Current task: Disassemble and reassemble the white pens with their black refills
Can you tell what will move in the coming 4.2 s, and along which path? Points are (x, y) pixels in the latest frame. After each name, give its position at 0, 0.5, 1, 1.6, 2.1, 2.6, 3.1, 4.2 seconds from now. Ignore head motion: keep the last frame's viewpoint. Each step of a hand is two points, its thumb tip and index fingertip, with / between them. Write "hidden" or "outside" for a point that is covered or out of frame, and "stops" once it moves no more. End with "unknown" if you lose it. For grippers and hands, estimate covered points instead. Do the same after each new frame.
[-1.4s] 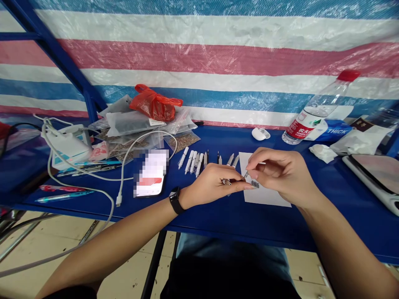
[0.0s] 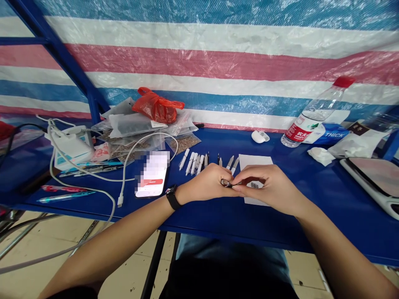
white pen with silver tip: (226, 183) (221, 169) (220, 162) (218, 154) (226, 162) (235, 169) (238, 157) (182, 131)
black ink refill: (236, 184) (247, 170) (253, 176) (228, 167) (235, 168) hidden hidden hidden
left hand: (252, 198)/(222, 195) (227, 162)/(233, 163) (225, 141)/(235, 153) (218, 133)/(227, 147) (231, 147)/(236, 157) (247, 164)/(252, 174) (254, 150)/(250, 176) (180, 110)/(184, 131)
right hand: (233, 187)/(231, 187) (259, 160)/(261, 160) (254, 171)/(251, 172) (231, 174)/(227, 178) (232, 170)/(231, 177) (252, 143)/(250, 163) (265, 137)/(253, 158) (217, 162)/(222, 167)

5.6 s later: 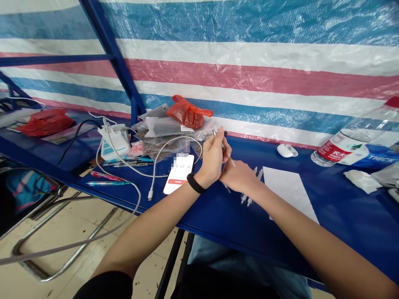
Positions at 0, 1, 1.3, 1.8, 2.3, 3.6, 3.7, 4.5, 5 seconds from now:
white pen with silver tip: (219, 140) (244, 158) (248, 158) (257, 162) (261, 162) (267, 159) (268, 160) (266, 170) (260, 188)
white pen rear barrel: hidden (264, 180) (271, 177) (271, 175) (270, 170) (273, 167) (279, 172) (270, 188) (254, 199)
left hand: (222, 126)/(225, 145) (244, 132)/(248, 156) (246, 135)/(258, 154) (263, 143)/(272, 154) (270, 150)/(274, 158) (272, 158)/(266, 151) (272, 157)/(266, 151) (268, 151)/(265, 147) (271, 174)/(264, 174)
right hand: (218, 173)/(221, 175) (257, 176)/(258, 178) (262, 171)/(260, 174) (272, 160)/(268, 178) (273, 164)/(268, 174) (277, 162)/(267, 177) (274, 166)/(270, 169) (284, 153)/(266, 168) (300, 150)/(291, 158)

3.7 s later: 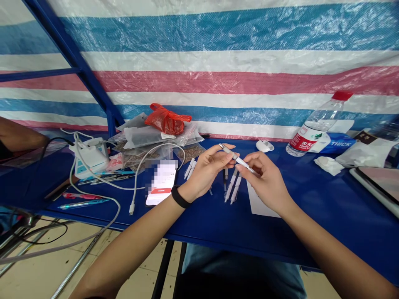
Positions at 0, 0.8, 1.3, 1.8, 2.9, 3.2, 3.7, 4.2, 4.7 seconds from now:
white pen with silver tip: (237, 159) (238, 168) (242, 185) (240, 191) stops
white pen rear barrel: (249, 168) (243, 185) (235, 196) (242, 198) hidden hidden hidden hidden hidden
white pen with silver tip: (226, 176) (226, 176) (226, 172) (226, 170) (198, 140) (199, 136) (224, 158) (218, 157) (220, 159)
black ink refill: hidden hidden hidden hidden (209, 171) (227, 155) (239, 161) (237, 165) (239, 171)
left hand: (238, 156)/(235, 151) (236, 150)/(235, 146) (247, 170)/(241, 171) (229, 171)/(220, 175) (201, 145)/(199, 143) (205, 141)/(197, 141) (244, 158)/(234, 164) (240, 157)/(235, 159) (244, 163)/(233, 165)
right hand: (239, 164)/(243, 166) (248, 151)/(240, 166) (267, 145)/(263, 153) (260, 152)/(257, 159) (207, 178)/(212, 181) (224, 161)/(228, 163) (238, 168)/(242, 168) (240, 172)/(242, 172) (257, 197)/(261, 199)

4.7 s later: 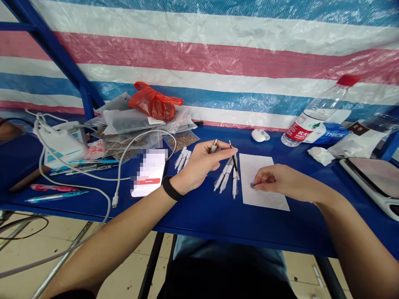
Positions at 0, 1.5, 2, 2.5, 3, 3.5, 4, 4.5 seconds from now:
white pen with silver tip: (214, 147) (224, 159) (223, 158) (224, 160) (224, 161) (206, 132) (231, 145) (236, 156)
black ink refill: (234, 161) (238, 166) (237, 167) (238, 165) (238, 166) (235, 173) (233, 167) hidden
left hand: (240, 152)/(228, 154) (258, 180)/(239, 173) (254, 176)/(237, 171) (247, 177)/(236, 173) (239, 175)/(234, 175) (216, 136)/(217, 139) (246, 144)/(248, 155) (251, 162)/(249, 167)
right hand: (251, 188)/(254, 190) (240, 169)/(244, 165) (239, 167)/(243, 167) (238, 169)/(242, 170) (238, 170)/(243, 170) (235, 169)/(241, 169) (230, 172)/(233, 170) (232, 174)/(238, 170)

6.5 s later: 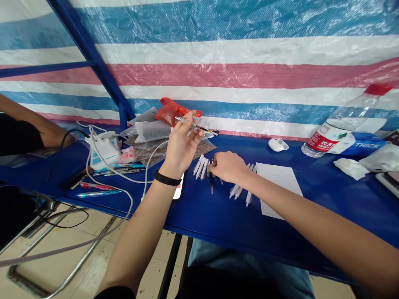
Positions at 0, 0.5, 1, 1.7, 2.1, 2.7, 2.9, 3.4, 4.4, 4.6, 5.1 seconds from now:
white pen with silver tip: (186, 123) (189, 122) (185, 122) (185, 122) (180, 118) (218, 138) (226, 144) (242, 158) (248, 159) stops
black ink refill: (206, 130) (207, 131) (201, 129) (201, 127) (191, 122) (235, 153) (244, 158) hidden hidden hidden hidden
white pen rear barrel: hidden hidden hidden hidden hidden (264, 178) (252, 170) (258, 167) (262, 168) (262, 166) (260, 170)
left hand: (192, 113)/(195, 113) (193, 113)/(196, 113) (188, 112)/(193, 111) (187, 109)/(191, 109) (175, 106)/(182, 106) (225, 127)/(227, 129) (241, 137)/(239, 139) (261, 160)/(257, 157) (258, 158)/(255, 147) (257, 157)/(253, 147) (257, 158)/(254, 152)
right hand: (211, 167)/(216, 171) (208, 168)/(214, 171) (193, 156)/(200, 154) (190, 159)/(194, 156) unknown

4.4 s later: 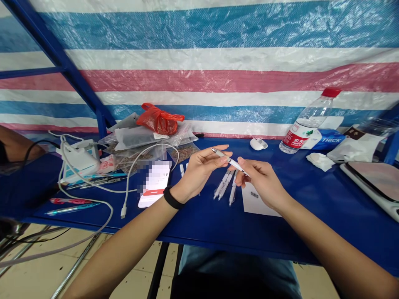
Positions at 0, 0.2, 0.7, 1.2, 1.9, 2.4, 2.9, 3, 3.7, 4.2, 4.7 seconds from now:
white pen with silver tip: (228, 159) (228, 159) (228, 161) (212, 168) (219, 176) stops
white pen rear barrel: (239, 168) (239, 165) (237, 170) (206, 181) (215, 184) hidden hidden hidden hidden hidden hidden
pair of black ink refills: (198, 184) (198, 184) (198, 184) (198, 184) (198, 184) (198, 184) (202, 171) (202, 173) (222, 191) (266, 199) (267, 197)
small metal spring: hidden hidden hidden (255, 194) (254, 191) (253, 189) (267, 175) (268, 173) (267, 165) (288, 170) (289, 170)
left hand: (231, 159)/(229, 149) (230, 158)/(228, 149) (230, 159)/(228, 153) (231, 152)/(228, 156) (190, 164)/(182, 166) (189, 169)/(184, 163) (202, 176)/(196, 181) (200, 178)/(197, 182) (218, 199)/(218, 206) (269, 221)/(267, 230) (271, 219)/(268, 225)
right hand: (234, 160)/(234, 175) (232, 162)/(235, 169) (233, 162)/(232, 178) (253, 167)/(260, 172) (258, 197)/(258, 198) (256, 195)/(257, 193) (264, 177)/(269, 181) (266, 174)/(271, 178) (263, 166)/(270, 167) (286, 164)/(290, 172) (285, 166)/(289, 173)

